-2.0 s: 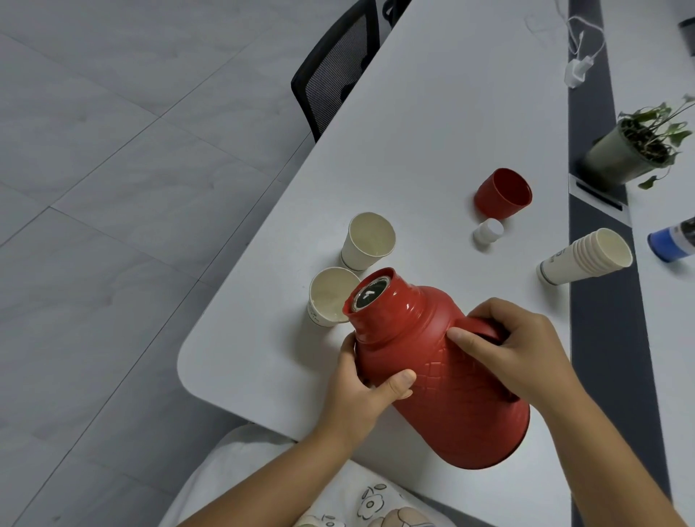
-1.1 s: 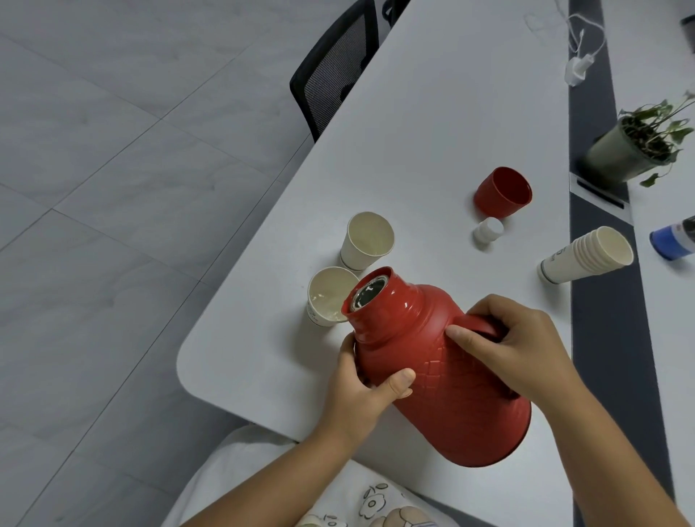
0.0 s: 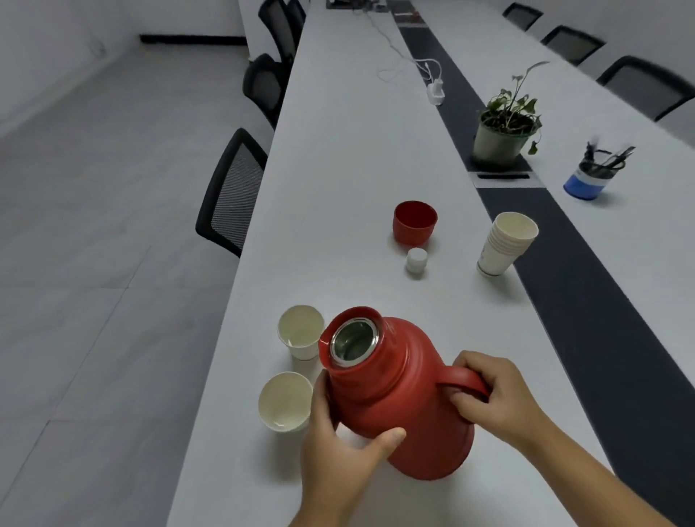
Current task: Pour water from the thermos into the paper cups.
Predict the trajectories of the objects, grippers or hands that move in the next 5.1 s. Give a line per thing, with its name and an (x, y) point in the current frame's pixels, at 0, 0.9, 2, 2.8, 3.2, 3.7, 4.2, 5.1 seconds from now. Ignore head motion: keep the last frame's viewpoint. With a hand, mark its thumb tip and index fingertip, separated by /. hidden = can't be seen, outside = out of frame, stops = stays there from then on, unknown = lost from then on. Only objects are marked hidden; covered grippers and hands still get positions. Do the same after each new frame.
red thermos: (397, 393) (361, 226) (357, 218) stops
white paper cup: (514, 231) (514, 231) (514, 231) (528, 227) (588, 190) (451, 285) (368, 329) (357, 328)
left hand: (410, 448)/(348, 366) (373, 234)/(349, 193) (512, 251)/(482, 219) (544, 242)/(516, 223) (556, 237)/(531, 214) (405, 379)/(397, 372) (370, 421)/(354, 416) (350, 248)/(321, 227)
right hand: (451, 400)/(455, 397) (393, 240)/(402, 238) (530, 241)/(526, 229) (543, 237)/(532, 242) (587, 210)/(605, 209) (448, 310)/(437, 266) (364, 351)/(363, 303) (401, 243)/(404, 216)

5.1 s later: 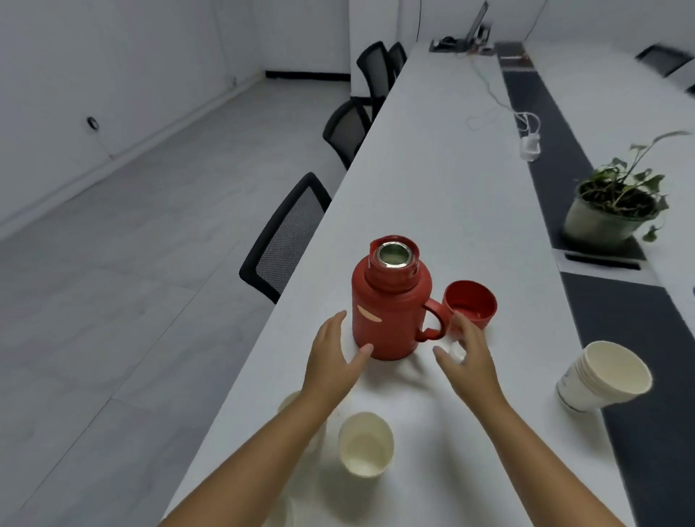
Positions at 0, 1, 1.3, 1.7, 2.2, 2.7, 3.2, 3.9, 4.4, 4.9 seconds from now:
red thermos: (391, 302) (458, 374) (492, 487) outside outside outside stops
left hand: (371, 341)/(346, 307) (467, 410)/(418, 321) (486, 522)/(429, 421) outside/(404, 473) outside/(407, 494) outside/(400, 489) stops
right hand: (433, 348)/(447, 311) (520, 387)/(513, 391) (525, 476)/(529, 468) (490, 509)/(492, 514) (466, 495)/(470, 491) (457, 484)/(461, 478) (455, 483)/(461, 475) (455, 482)/(459, 475) stops

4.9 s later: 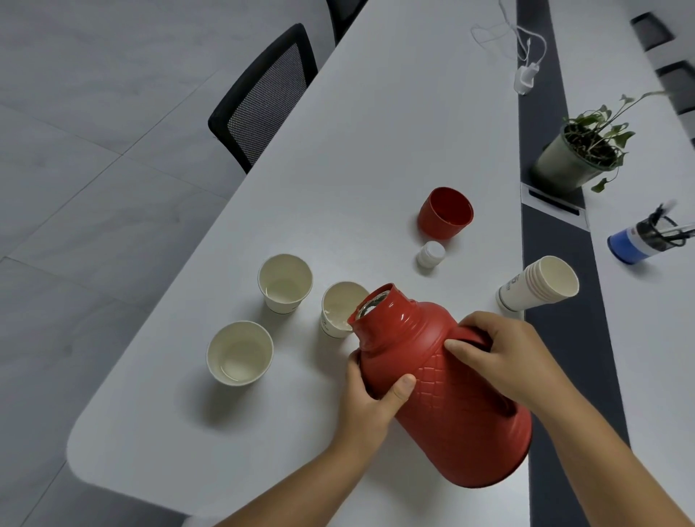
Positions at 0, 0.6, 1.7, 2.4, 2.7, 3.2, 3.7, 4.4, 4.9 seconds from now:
red thermos: (440, 387) (441, 385) (440, 366) (432, 251) (402, 227) (399, 222) stops
white paper cup: (555, 278) (555, 278) (555, 278) (555, 278) (555, 278) (555, 278) (555, 278) (557, 282) (684, 296)
left hand: (418, 385)/(388, 344) (417, 384)/(388, 343) (447, 396)/(396, 318) (445, 275)/(437, 205) (415, 251)/(407, 180) (417, 251)/(399, 211) (548, 316)/(535, 283) (566, 302)/(554, 271) (552, 309)/(544, 273)
right hand: (443, 333)/(445, 332) (443, 332)/(444, 332) (479, 366)/(502, 379) (466, 284)/(471, 288) (428, 261)/(438, 266) (453, 267)/(470, 254) (568, 298)/(574, 280) (569, 300)/(560, 297) (683, 319)/(694, 314)

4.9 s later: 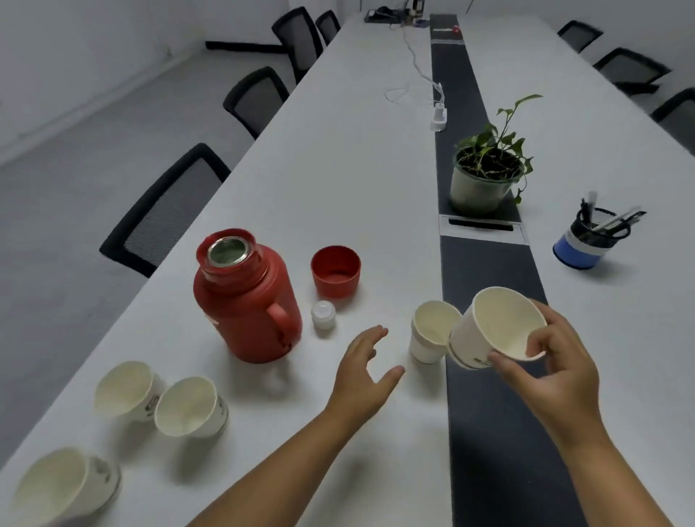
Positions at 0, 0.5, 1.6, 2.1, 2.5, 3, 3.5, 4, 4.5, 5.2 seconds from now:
red thermos: (248, 299) (248, 299) (248, 299) (248, 299) (245, 302) (249, 362) outside outside outside outside
white paper cup: (496, 327) (194, 519) (144, 500) stops
left hand: (408, 364)/(394, 323) outside outside (205, 332)/(182, 286) (209, 324)/(207, 257) (204, 415)/(198, 309) outside/(108, 522) outside outside outside
right hand: (485, 361)/(513, 347) outside/(195, 467) outside/(170, 477) (263, 343)/(279, 320) (271, 331)/(275, 339) (264, 393)/(288, 400) outside outside outside outside

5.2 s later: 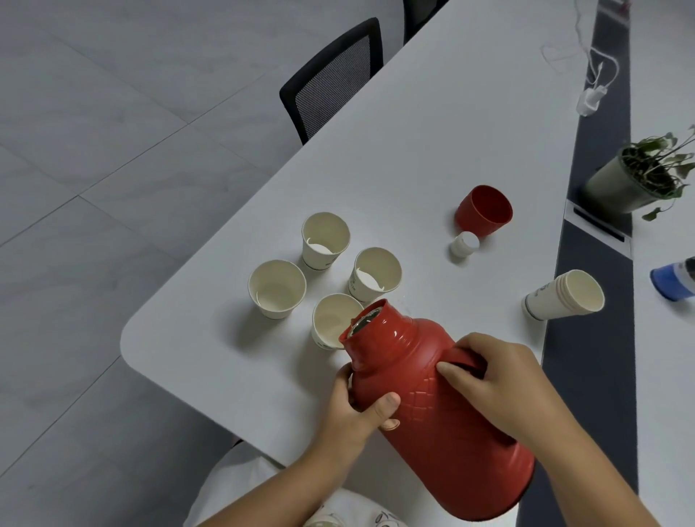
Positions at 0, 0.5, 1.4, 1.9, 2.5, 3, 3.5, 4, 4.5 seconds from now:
red thermos: (437, 407) (437, 409) (440, 408) (440, 411) (437, 412) (429, 402) (472, 334) (471, 232) (448, 206)
left hand: (400, 401)/(381, 363) (399, 401)/(381, 364) (401, 397)/(382, 363) (399, 398)/(381, 366) (398, 403)/(379, 366) (424, 441)/(377, 359) (493, 379)/(462, 281) (490, 246)/(487, 183) (463, 221)/(456, 161)
right hand: (436, 353)/(439, 349) (435, 350)/(441, 349) (435, 348)/(441, 347) (436, 352)/(442, 349) (432, 352)/(437, 351) (474, 402)/(483, 395) (516, 369)/(537, 367) (501, 266)/(513, 261) (469, 237)/(485, 228)

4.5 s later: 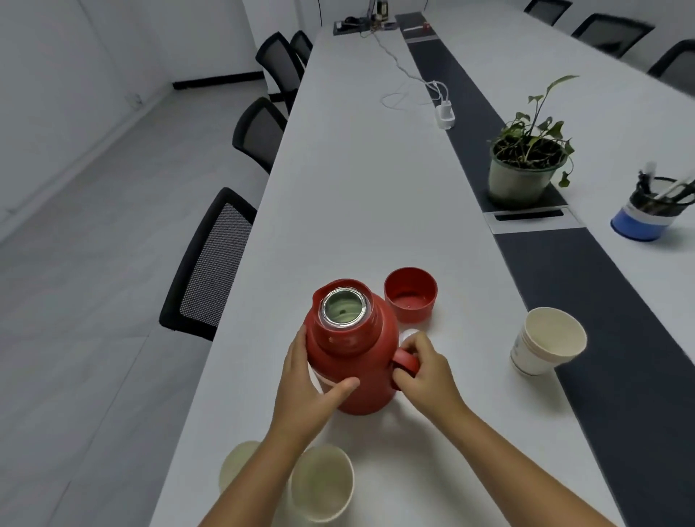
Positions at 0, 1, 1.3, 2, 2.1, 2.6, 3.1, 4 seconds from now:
white paper cup: (554, 335) (554, 335) (552, 331) (652, 296) (694, 299) (578, 483) (414, 509) (409, 512)
left hand: (364, 383)/(322, 316) (595, 379)/(581, 329) (608, 357)/(526, 310) (598, 359)/(552, 320) (600, 360)/(536, 310) outside outside (350, 395)/(299, 354)
right hand: (392, 370)/(398, 359) (574, 350)/(564, 339) (578, 341)/(565, 334) (690, 315)/(679, 306) outside outside/(600, 498) outside/(429, 523) (390, 385)/(392, 369)

